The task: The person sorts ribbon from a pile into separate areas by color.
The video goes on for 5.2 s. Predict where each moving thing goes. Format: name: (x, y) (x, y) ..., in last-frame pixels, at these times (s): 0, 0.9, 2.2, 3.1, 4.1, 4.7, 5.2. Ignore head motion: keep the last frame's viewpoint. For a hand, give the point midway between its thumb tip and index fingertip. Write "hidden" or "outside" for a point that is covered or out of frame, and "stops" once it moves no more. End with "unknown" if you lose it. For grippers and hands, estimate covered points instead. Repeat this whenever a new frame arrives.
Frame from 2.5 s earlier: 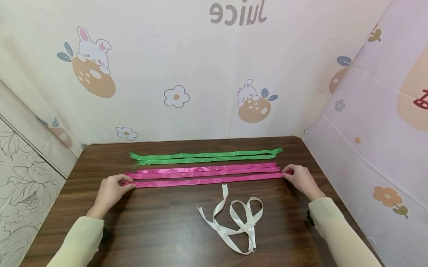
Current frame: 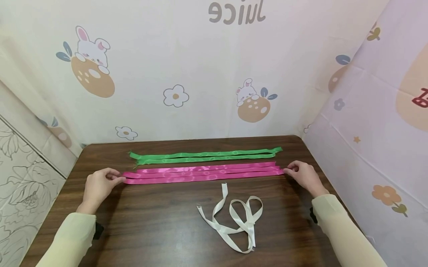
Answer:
left hand: (127, 179) (147, 182) (174, 190) (193, 196) (214, 207) (223, 210) (224, 212)
right hand: (294, 170) (287, 167) (268, 172) (252, 182) (237, 193) (231, 201) (232, 206)

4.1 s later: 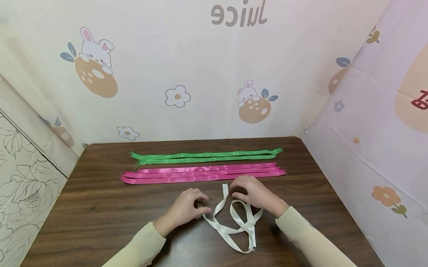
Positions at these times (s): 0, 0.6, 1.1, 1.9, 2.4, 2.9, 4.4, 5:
white satin ribbon: (244, 251) (244, 252) (242, 253) (233, 246) (218, 225) (195, 210) (204, 185) (207, 185)
left hand: (215, 207) (224, 210) (225, 212) (227, 211) (220, 201) (207, 198) (157, 191) (148, 189)
right hand: (238, 193) (231, 201) (233, 206) (236, 199) (243, 192) (253, 185) (281, 178) (281, 181)

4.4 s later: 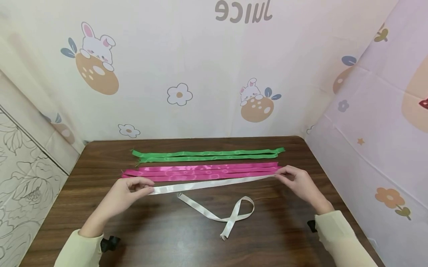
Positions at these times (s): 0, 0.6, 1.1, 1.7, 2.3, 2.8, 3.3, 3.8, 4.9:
left hand: (159, 191) (150, 188) (150, 189) (147, 190) (145, 190) (144, 189) (153, 185) (174, 191) (197, 206)
right hand: (283, 178) (283, 181) (284, 184) (287, 185) (290, 186) (295, 185) (294, 181) (283, 182) (248, 200)

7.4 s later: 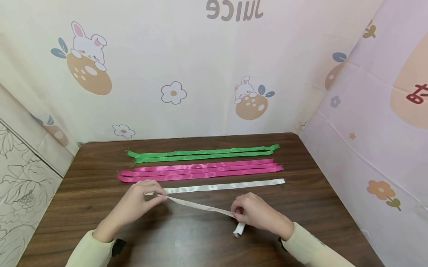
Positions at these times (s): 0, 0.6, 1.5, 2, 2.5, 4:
white satin ribbon: (213, 209) (207, 203) (205, 195) stops
left hand: (172, 200) (157, 200) (147, 201) (149, 201) (149, 201) (146, 199)
right hand: (241, 217) (256, 209) (275, 192) (276, 190) (274, 190) (278, 185)

